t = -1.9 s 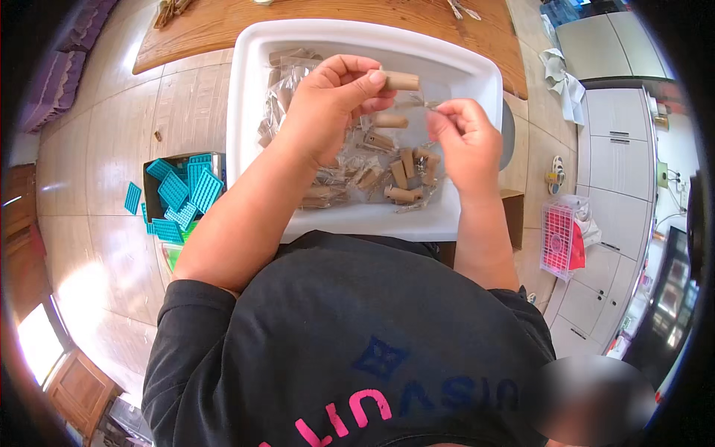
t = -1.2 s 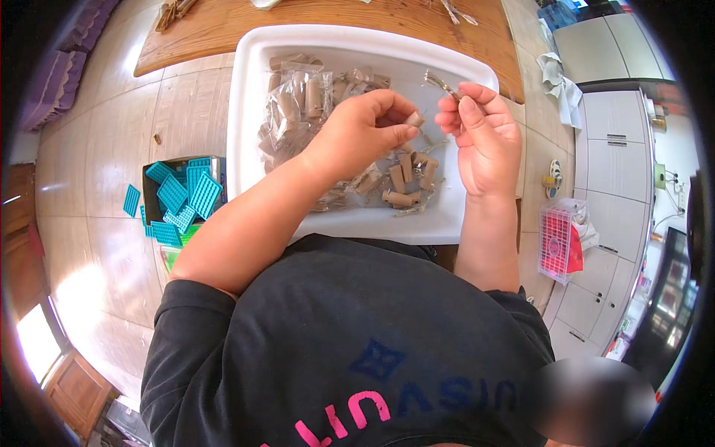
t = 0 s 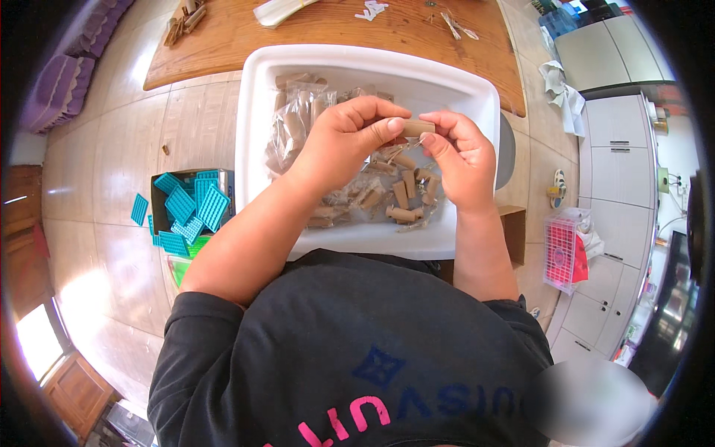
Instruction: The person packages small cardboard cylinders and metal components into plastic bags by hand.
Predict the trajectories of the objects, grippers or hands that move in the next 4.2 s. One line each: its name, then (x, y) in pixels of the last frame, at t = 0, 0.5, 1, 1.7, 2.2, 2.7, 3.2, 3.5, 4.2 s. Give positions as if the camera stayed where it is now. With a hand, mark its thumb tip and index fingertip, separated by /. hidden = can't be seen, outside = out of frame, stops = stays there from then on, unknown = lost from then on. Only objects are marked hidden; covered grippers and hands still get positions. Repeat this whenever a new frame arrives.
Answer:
brown cardboard cylinder: (416, 129) (426, 115) (400, 131) (406, 126) (460, 104) (420, 119) (404, 132) (392, 124) (394, 127)
small metal component: (409, 142) (416, 131) (395, 146) (401, 141) (445, 116) (414, 134) hidden hidden hidden
small clear plastic bag: hidden hidden hidden outside (396, 119) (390, 126) (384, 149) stops
left hand: (399, 121)/(406, 117) (358, 77)/(338, 46) (273, 17)/(255, 20) (222, 9)/(220, 8) (384, 121)/(370, 128) (390, 131)/(381, 127) (399, 141)/(400, 136) (395, 132)/(396, 127) (397, 133)/(397, 126)
right hand: (423, 137)/(423, 118) (437, 126)/(439, 109) (414, 141)/(414, 124) (417, 136)/(417, 119) (467, 123)/(481, 109) (432, 131)/(439, 112) (411, 136)/(410, 125) (419, 127)/(424, 118) (411, 135)/(414, 123)

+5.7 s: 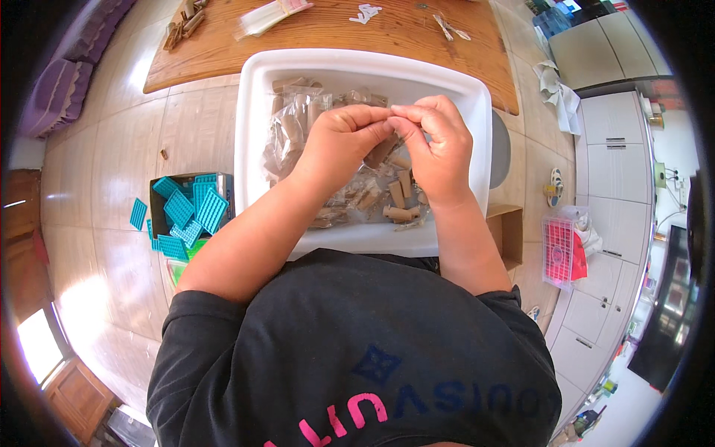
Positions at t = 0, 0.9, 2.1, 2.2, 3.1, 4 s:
small clear plastic bag: (381, 149) (388, 134) hidden hidden hidden hidden
brown cardboard cylinder: hidden hidden hidden hidden (406, 125) (381, 130)
small metal component: hidden hidden hidden hidden (396, 113) (394, 147)
left hand: (390, 126)/(396, 120) (378, 112)/(384, 108) (360, 89)/(367, 53) (372, 96)/(381, 65) (402, 132)/(397, 96) (379, 112)/(375, 95)
right hand: (397, 120)/(402, 113) (408, 121)/(408, 121) (547, 147)/(562, 146) (549, 139)/(555, 137) (418, 128)/(423, 119) (412, 143)/(413, 115)

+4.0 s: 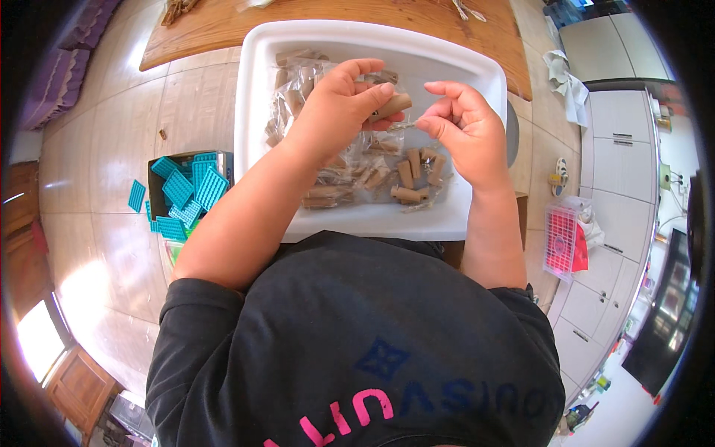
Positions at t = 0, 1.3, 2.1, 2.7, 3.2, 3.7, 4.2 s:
brown cardboard cylinder: (391, 106) (402, 95) (415, 90) (441, 79) (460, 78) (427, 93) (418, 110)
small metal component: (404, 124) (403, 109) (406, 101) (430, 88) (444, 85) (418, 105) (415, 121)
small clear plastic bag: hidden hidden hidden (314, 38) (393, 83) (392, 99) (391, 120)
left hand: (390, 87)/(385, 70) (391, 97)/(393, 80) outside (304, 9)/(301, 11) (376, 67)/(367, 77) (390, 92)/(384, 85) (400, 121)/(388, 113)
right hand: (424, 121)/(425, 92) (419, 106)/(420, 88) (432, 101)/(432, 85) (457, 94)/(459, 77) (468, 96)/(481, 80) (443, 102)/(442, 88) (436, 116)/(431, 101)

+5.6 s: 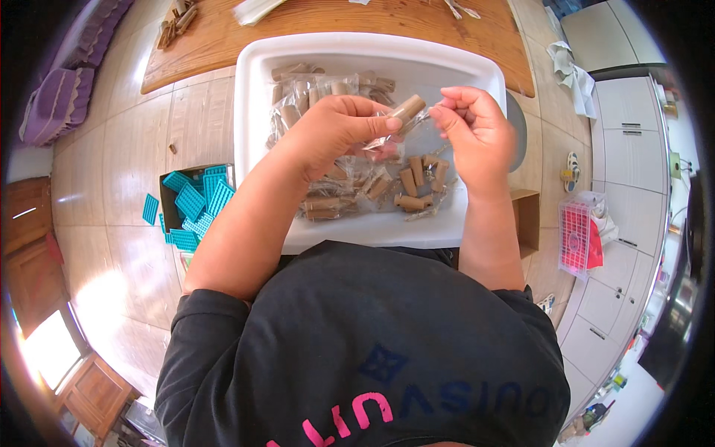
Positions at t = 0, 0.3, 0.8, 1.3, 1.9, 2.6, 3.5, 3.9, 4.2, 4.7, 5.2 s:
brown cardboard cylinder: (406, 112) (393, 120) (385, 132) (390, 143) (384, 124) (392, 134) hidden hidden hidden hidden hidden
small clear plastic bag: (397, 129) (391, 139) (389, 131) (394, 145) (395, 123) (397, 134) hidden hidden hidden hidden hidden
brown cardboard cylinder: hidden hidden hidden hidden hidden hidden hidden hidden (420, 135) (410, 119) (417, 127)
small metal component: hidden hidden hidden hidden hidden hidden hidden (430, 175) (432, 150) (433, 98) (406, 113)
left hand: (396, 119)/(397, 121) (394, 118)/(397, 120) (392, 104)/(399, 103) (399, 111)/(406, 108) (381, 98)/(387, 94) (372, 99)/(380, 102) (364, 89)/(358, 63) (376, 95)/(385, 87) (398, 116)/(398, 102) (397, 117)/(400, 102) (406, 127)/(407, 96)
right hand: (435, 109)/(445, 93) (412, 123)/(414, 113) (413, 122)/(410, 115) (411, 109)/(417, 99) (467, 91)/(455, 95) (424, 110)/(423, 112) (431, 155)/(434, 152) (444, 168)/(443, 161) (423, 150)/(428, 140) (458, 99)/(453, 92) (434, 108)/(431, 105)

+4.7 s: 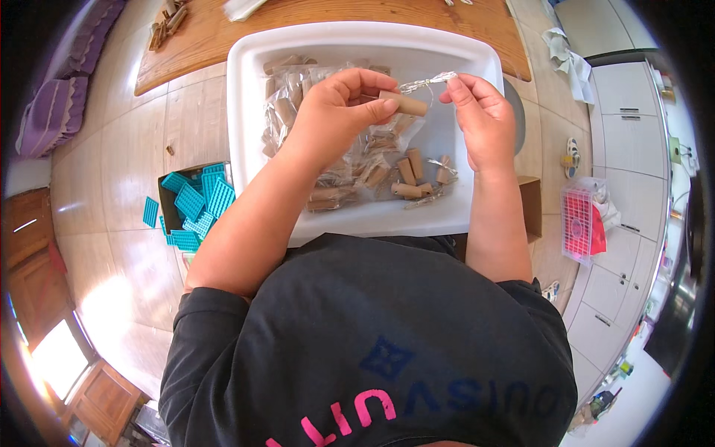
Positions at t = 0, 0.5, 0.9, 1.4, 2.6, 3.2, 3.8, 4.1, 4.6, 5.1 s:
brown cardboard cylinder: (404, 104) (412, 111) (396, 109) (394, 110) (416, 107) (401, 109) (386, 131) (392, 135) (395, 131) (393, 124)
small metal component: (427, 82) (399, 98) (408, 100) (394, 97) (410, 98) (393, 101) hidden hidden hidden hidden
small clear plastic bag: hidden hidden hidden hidden (379, 106) (390, 118) (387, 126) (393, 134) (399, 128) (396, 120)
left hand: (390, 102)/(393, 87) (400, 112)/(400, 81) (384, 92)/(388, 86) outside/(219, 16) (362, 112)/(356, 108) (403, 124)/(397, 116) (389, 96)/(395, 95) (390, 102)/(396, 103) (388, 108)/(394, 105) (376, 92)/(387, 87)
right hand: (452, 81)/(446, 75) (428, 92)/(425, 89) (411, 108)/(414, 97) (409, 110)/(412, 99) (428, 110)/(433, 91) (415, 111)/(417, 93) (409, 105)/(414, 79) (407, 103)/(408, 91) (465, 76)/(458, 78) (417, 94)/(414, 98)

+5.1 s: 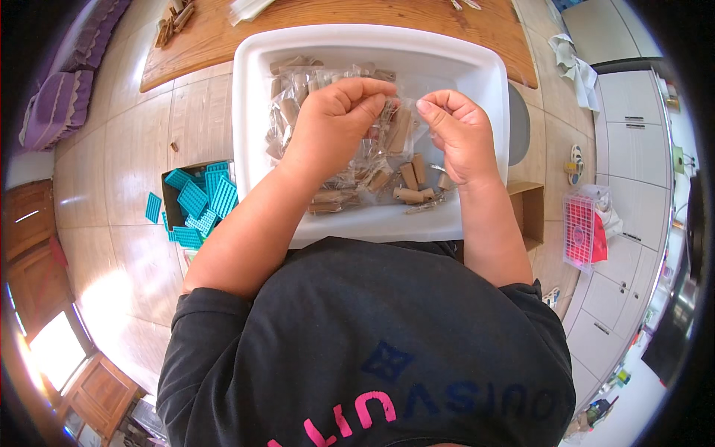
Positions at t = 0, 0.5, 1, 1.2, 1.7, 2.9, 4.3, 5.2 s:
brown cardboard cylinder: hidden hidden (417, 162) (415, 163) (420, 151) (389, 83) (382, 76) (414, 89)
small metal component: hidden hidden hidden hidden hidden (422, 99) (398, 99) (404, 102)
left hand: (383, 97)/(394, 93) (378, 102)/(378, 96) (352, 74)/(358, 51) (391, 107)/(399, 90) (406, 129)/(410, 112) (362, 73)/(367, 78) (349, 68)/(368, 72) (303, 12)/(285, 15)
right hand: (424, 101)/(421, 104) (411, 107)/(408, 112) (423, 169)/(435, 168) (417, 156)/(427, 160) (419, 154)/(421, 154) (444, 93)/(440, 82) (415, 103)/(421, 103) (431, 96)/(430, 84)

